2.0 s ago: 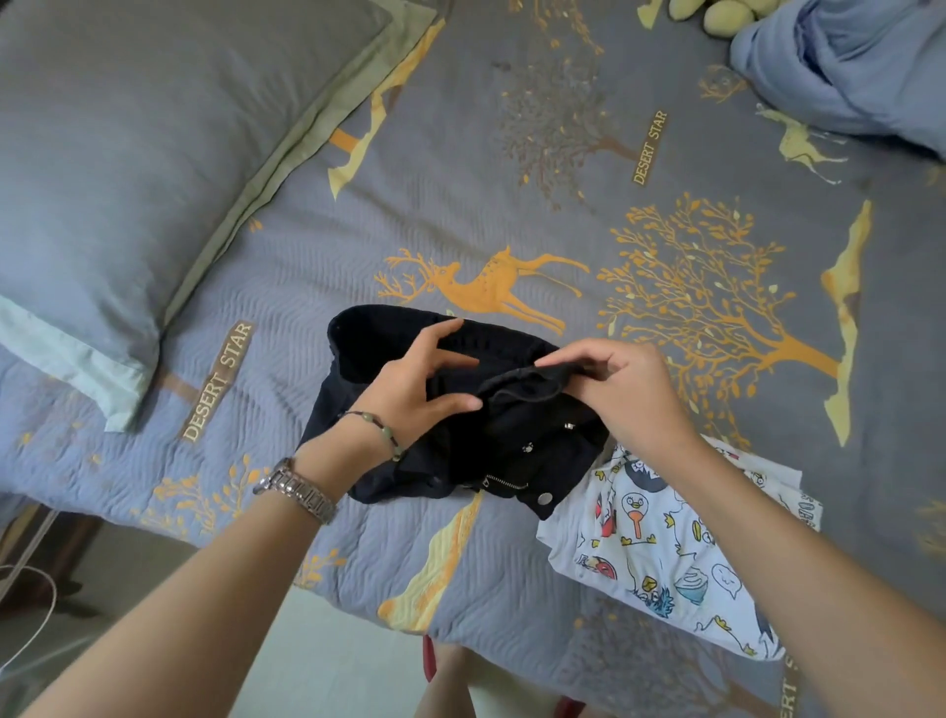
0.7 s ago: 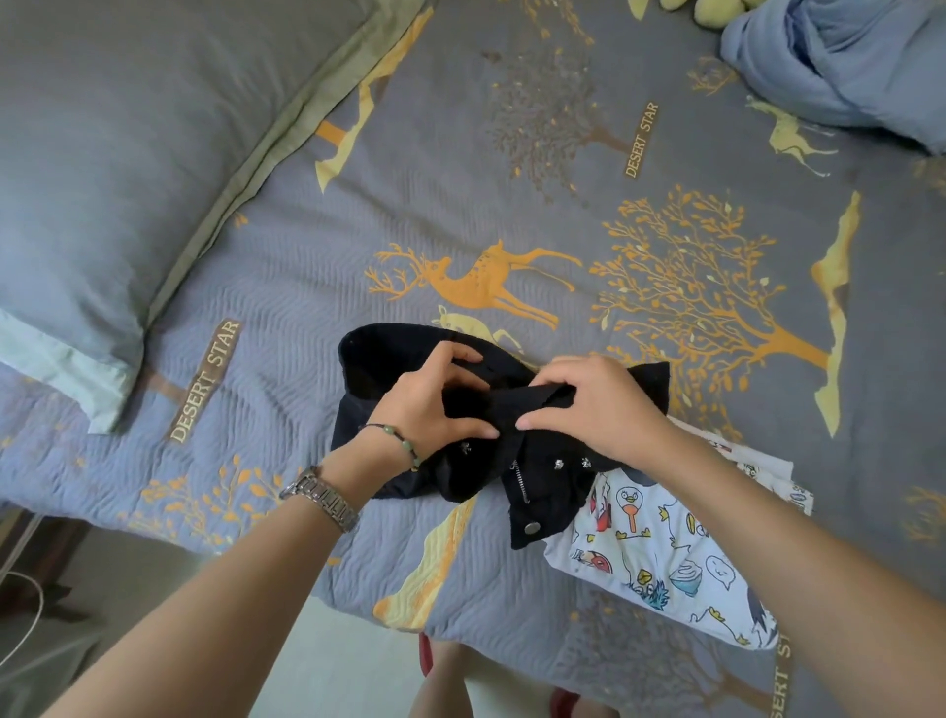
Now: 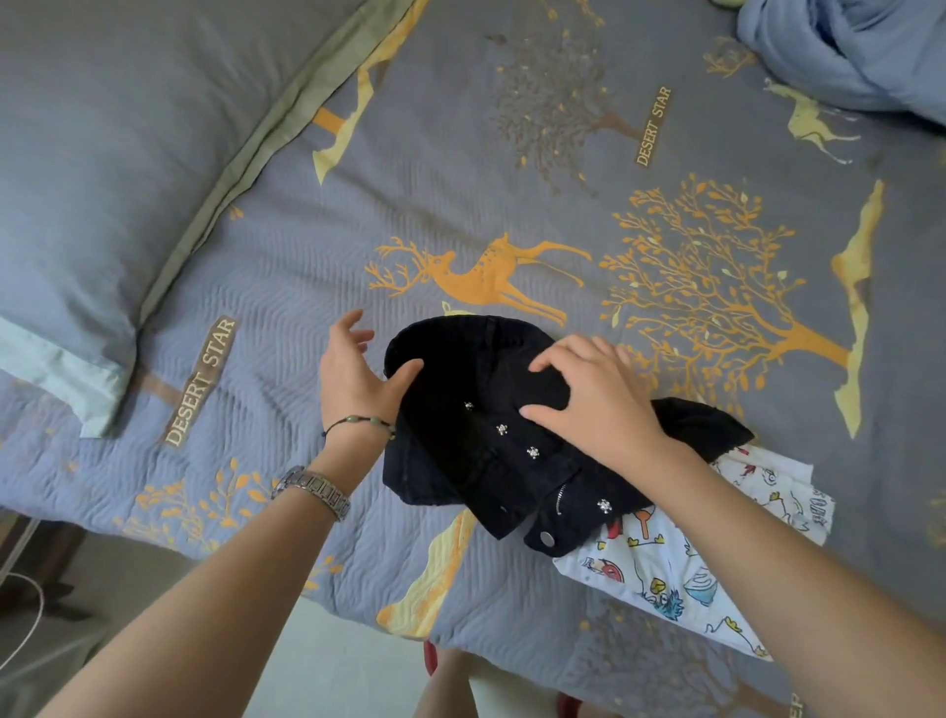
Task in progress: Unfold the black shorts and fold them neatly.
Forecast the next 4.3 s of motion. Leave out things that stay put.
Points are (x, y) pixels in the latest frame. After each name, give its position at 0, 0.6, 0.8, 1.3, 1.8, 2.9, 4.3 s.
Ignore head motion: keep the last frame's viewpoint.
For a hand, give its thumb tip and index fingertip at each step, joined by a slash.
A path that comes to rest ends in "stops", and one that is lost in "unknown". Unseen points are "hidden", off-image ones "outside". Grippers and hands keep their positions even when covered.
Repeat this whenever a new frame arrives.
black studded shorts: (510, 429) (513, 432) (519, 430) (520, 407) (526, 406) (548, 382) (576, 359)
left hand: (420, 358)/(361, 312) (432, 388)/(405, 329) (425, 392)/(399, 331) (383, 390)/(362, 325) (504, 376)/(489, 355) (481, 318)/(480, 341) (535, 240)/(519, 250)
right hand: (521, 407)/(532, 366) (503, 385)/(500, 386) (528, 361)/(521, 357) (568, 308)/(575, 291) (524, 346)/(509, 337) (570, 316)/(561, 290) (681, 249)/(690, 241)

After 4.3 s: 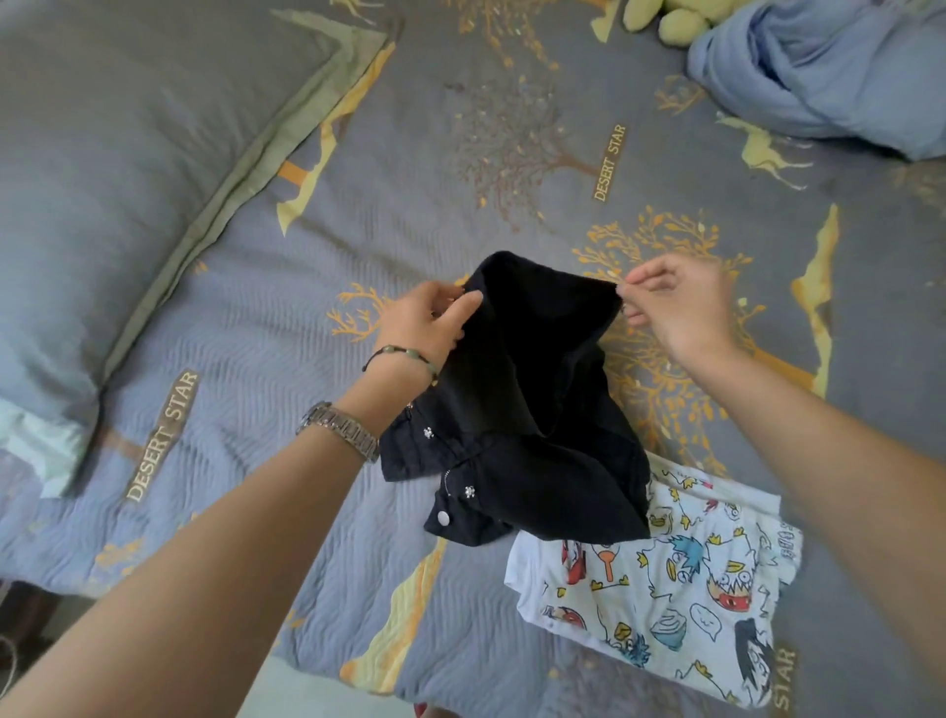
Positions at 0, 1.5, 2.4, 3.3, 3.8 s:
black studded shorts: (525, 403) (511, 407) (443, 341) (456, 353) (466, 343)
left hand: (475, 290)/(464, 298) (379, 372)/(383, 383) (255, 331)/(275, 318) (332, 346)/(293, 309) (327, 324)/(308, 328)
right hand: (624, 290)/(628, 284) (468, 544)/(495, 526) (596, 331)/(601, 322) (582, 372)/(571, 334) (612, 334)/(603, 326)

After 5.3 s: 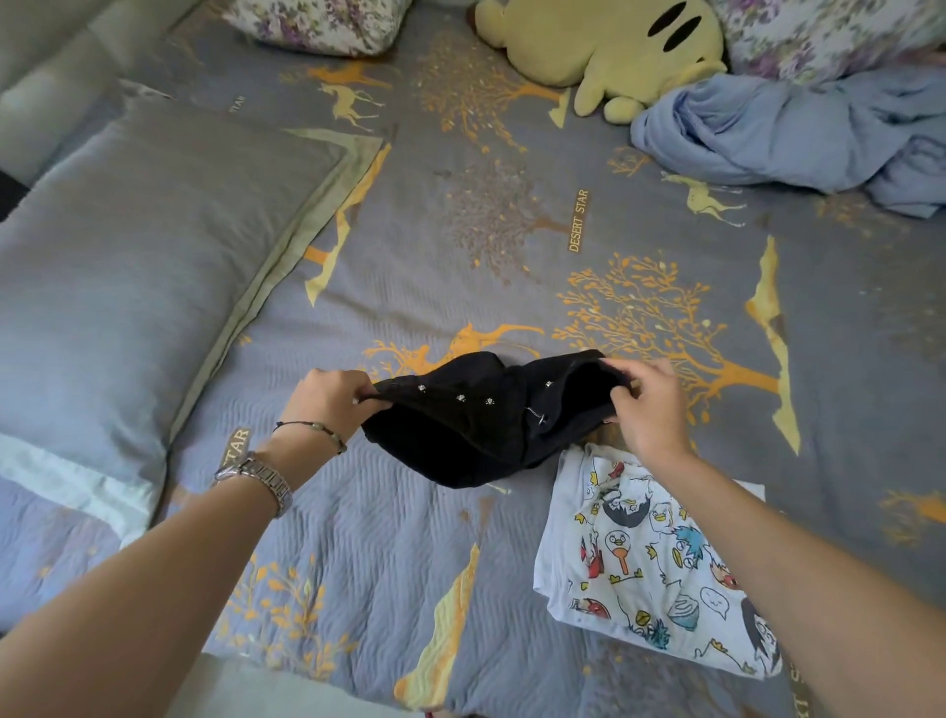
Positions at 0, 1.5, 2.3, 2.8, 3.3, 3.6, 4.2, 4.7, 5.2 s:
black studded shorts: (495, 417) (458, 302) (434, 406) (437, 402) (438, 411) (431, 407) (431, 399) (428, 391) (433, 399)
left hand: (382, 400)/(371, 400) (324, 242)/(304, 243) (328, 507)/(329, 491) (366, 362)/(361, 357) (340, 371)/(321, 363) (297, 377)/(282, 374) (392, 346)/(373, 350) (396, 351)/(403, 332) (413, 381)/(402, 331)
right hand: (620, 388)/(599, 358) (633, 267)/(614, 259) (561, 466)/(545, 449) (523, 358)/(523, 343) (528, 347)/(534, 336) (526, 337)/(547, 335) (442, 348)/(460, 340) (463, 346)/(445, 326) (450, 358)/(457, 317)

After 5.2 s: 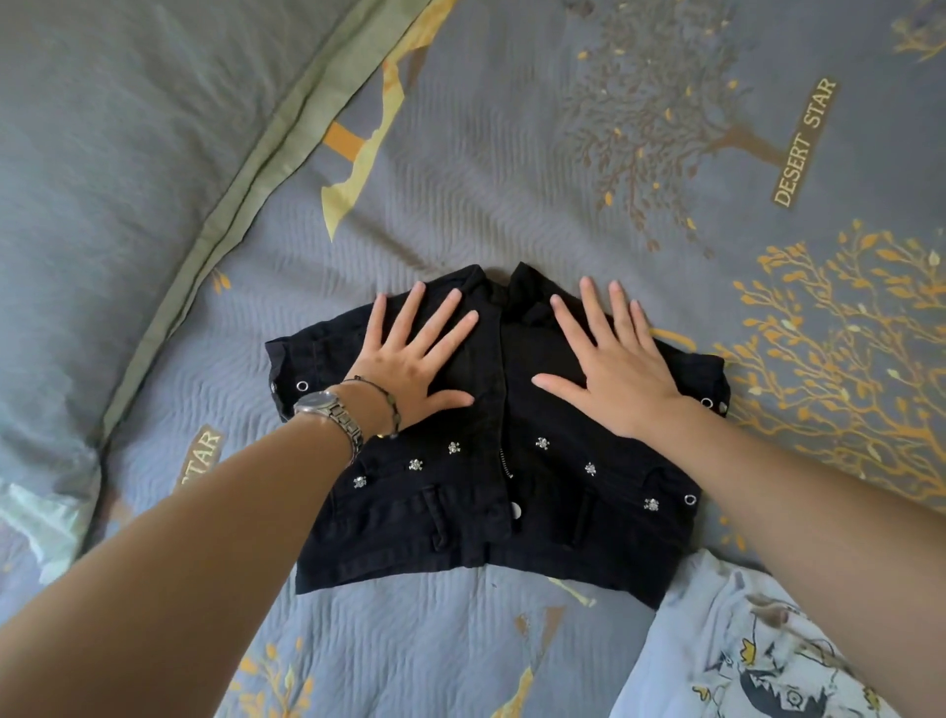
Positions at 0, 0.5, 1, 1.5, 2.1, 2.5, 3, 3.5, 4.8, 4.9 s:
black studded shorts: (500, 432) (500, 431) (501, 436) (497, 446) (407, 435) (384, 432) (378, 444) (389, 448) outside outside
left hand: (472, 394)/(468, 309) (654, 543)/(636, 481) (694, 586)/(658, 529) (655, 574)/(647, 505) (331, 562)/(297, 504) (333, 558)/(290, 534) (334, 500)/(310, 429) (312, 488)/(296, 406) (824, 668)/(924, 684) (815, 661)/(922, 683)
right hand: (539, 375)/(559, 296) (684, 400)/(728, 350) (700, 439)/(740, 386) (691, 415)/(681, 365) (303, 403)/(278, 349) (254, 449)/(249, 365) (421, 440)/(427, 376) (436, 467)/(449, 374) outside outside

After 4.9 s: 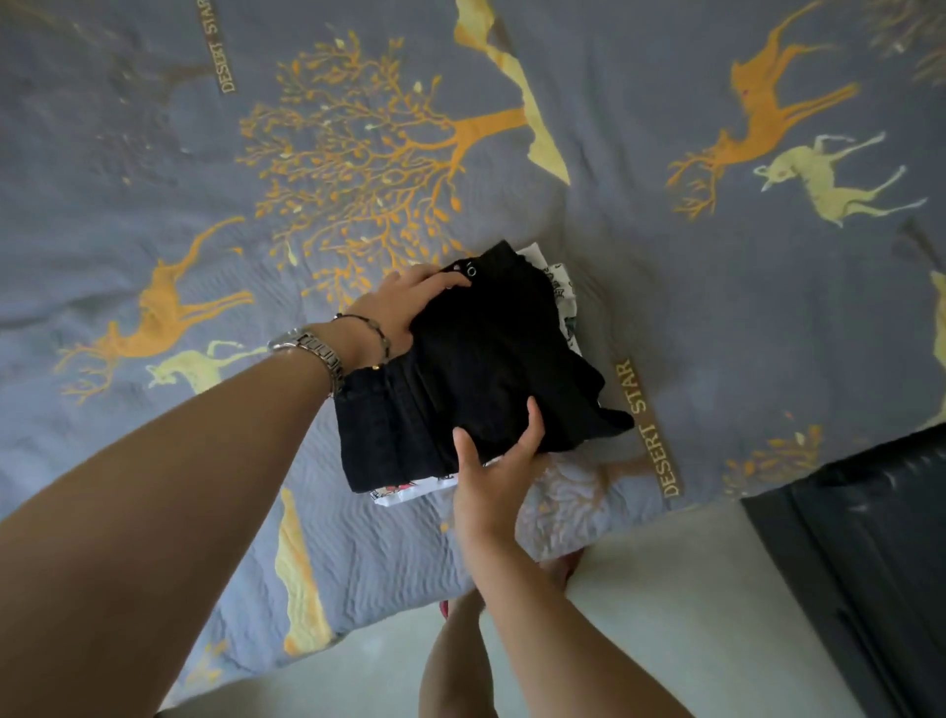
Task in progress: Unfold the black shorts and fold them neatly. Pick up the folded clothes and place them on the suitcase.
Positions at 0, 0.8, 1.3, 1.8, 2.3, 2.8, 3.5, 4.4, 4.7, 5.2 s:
black studded shorts: (476, 370) (455, 369) (463, 371) (461, 370) (542, 315) hidden hidden hidden hidden outside
folded white cartoon-print clothes: (417, 489) (447, 478) (460, 469) (463, 470) (513, 482) hidden hidden hidden hidden outside
left hand: (394, 323)/(466, 280) (385, 402)/(372, 375) (384, 400)/(373, 375) (387, 403)/(372, 364) (415, 343)/(420, 258) unknown
right hand: (458, 422)/(528, 394) (516, 359)/(504, 298) (516, 360)/(515, 303) (527, 370)/(516, 303) (648, 354)/(668, 237) unknown

